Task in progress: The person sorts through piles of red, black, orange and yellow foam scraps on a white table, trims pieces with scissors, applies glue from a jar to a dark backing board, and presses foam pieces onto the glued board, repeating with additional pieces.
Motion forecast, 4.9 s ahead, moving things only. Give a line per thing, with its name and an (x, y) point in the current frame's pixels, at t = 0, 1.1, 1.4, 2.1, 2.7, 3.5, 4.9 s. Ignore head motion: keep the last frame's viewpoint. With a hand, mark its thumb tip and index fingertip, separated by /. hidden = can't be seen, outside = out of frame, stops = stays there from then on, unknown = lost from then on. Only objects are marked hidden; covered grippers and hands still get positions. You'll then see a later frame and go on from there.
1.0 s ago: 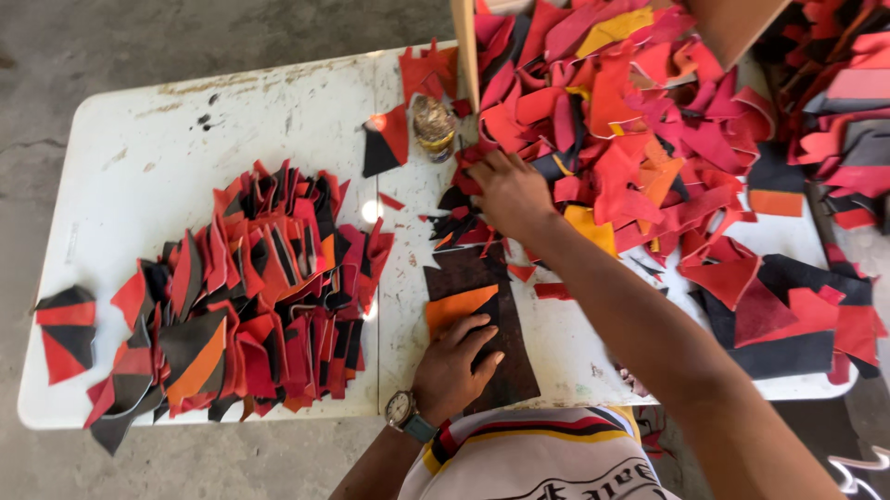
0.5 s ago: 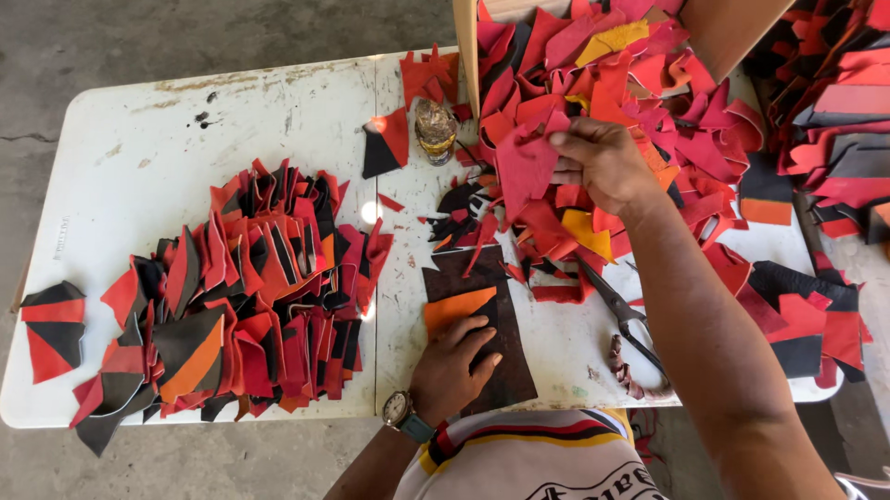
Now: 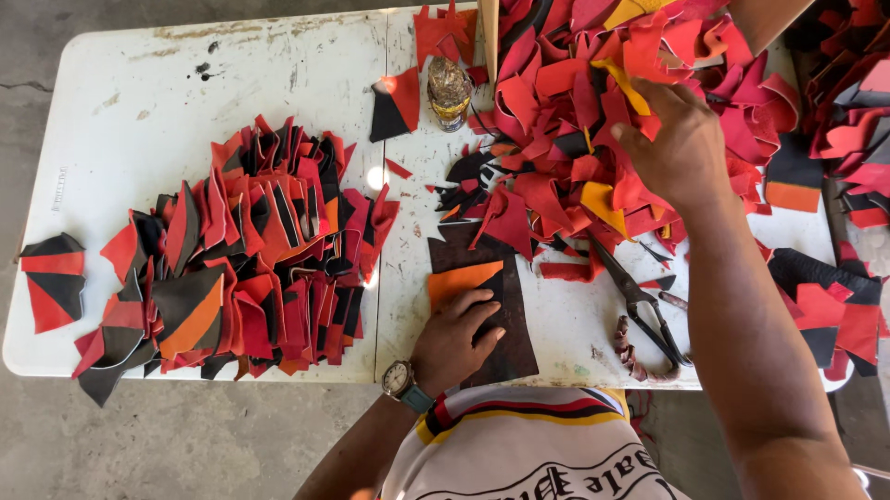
narrow yellow foam strip: (623, 85) (563, 156) (546, 177) stops
long red foam strip: hidden hidden hidden hidden (697, 106) (610, 75) (610, 75)
left hand: (502, 335)/(495, 307) (423, 298)/(413, 278) (497, 295)/(493, 271) (497, 192)/(485, 144) (446, 257)/(432, 226) (423, 272)/(412, 251) (446, 291)/(439, 270)
right hand: (628, 128)/(643, 90) (666, 139)/(685, 141) (779, 130)/(782, 133) (681, 193)/(675, 148) (757, 105)/(754, 127) (728, 144)/(755, 130) (748, 124)/(749, 123)

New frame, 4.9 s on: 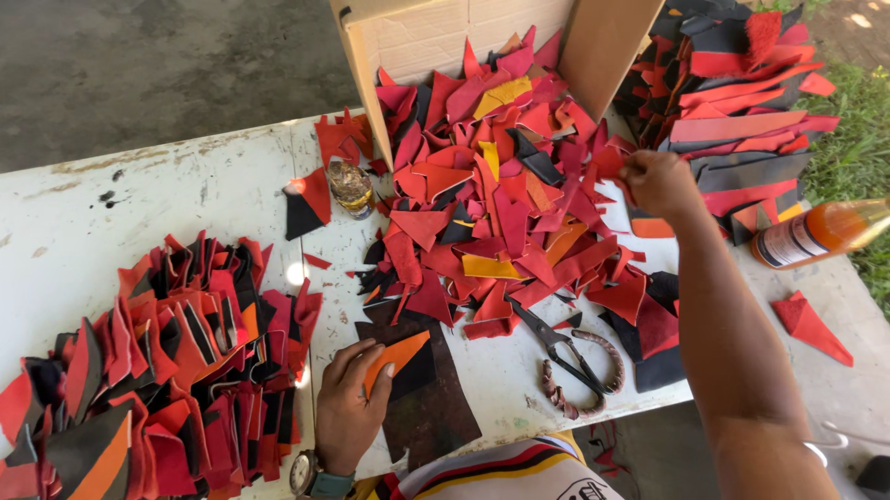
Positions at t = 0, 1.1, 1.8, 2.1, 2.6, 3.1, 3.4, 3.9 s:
bright red foam scrap: hidden (545, 153) (566, 234) (601, 208) (601, 208) (601, 208) hidden hidden
pointed pink-red foam scrap: hidden hidden hidden hidden (490, 233) (490, 233) (517, 213) (535, 211)
left hand: (389, 368)/(379, 347) (405, 371)/(394, 350) (390, 370)/(379, 351) (367, 372)/(355, 354) (368, 374)/(358, 355) (340, 377)/(331, 359) (354, 382)/(342, 364) (405, 359)/(390, 325)
right hand: (620, 168)/(621, 167) (564, 175)/(582, 136) (595, 210)/(598, 201) (621, 194)/(621, 163) (622, 170)/(623, 168) (523, 243)/(536, 211) (561, 222)/(569, 203) (589, 198)/(592, 186)

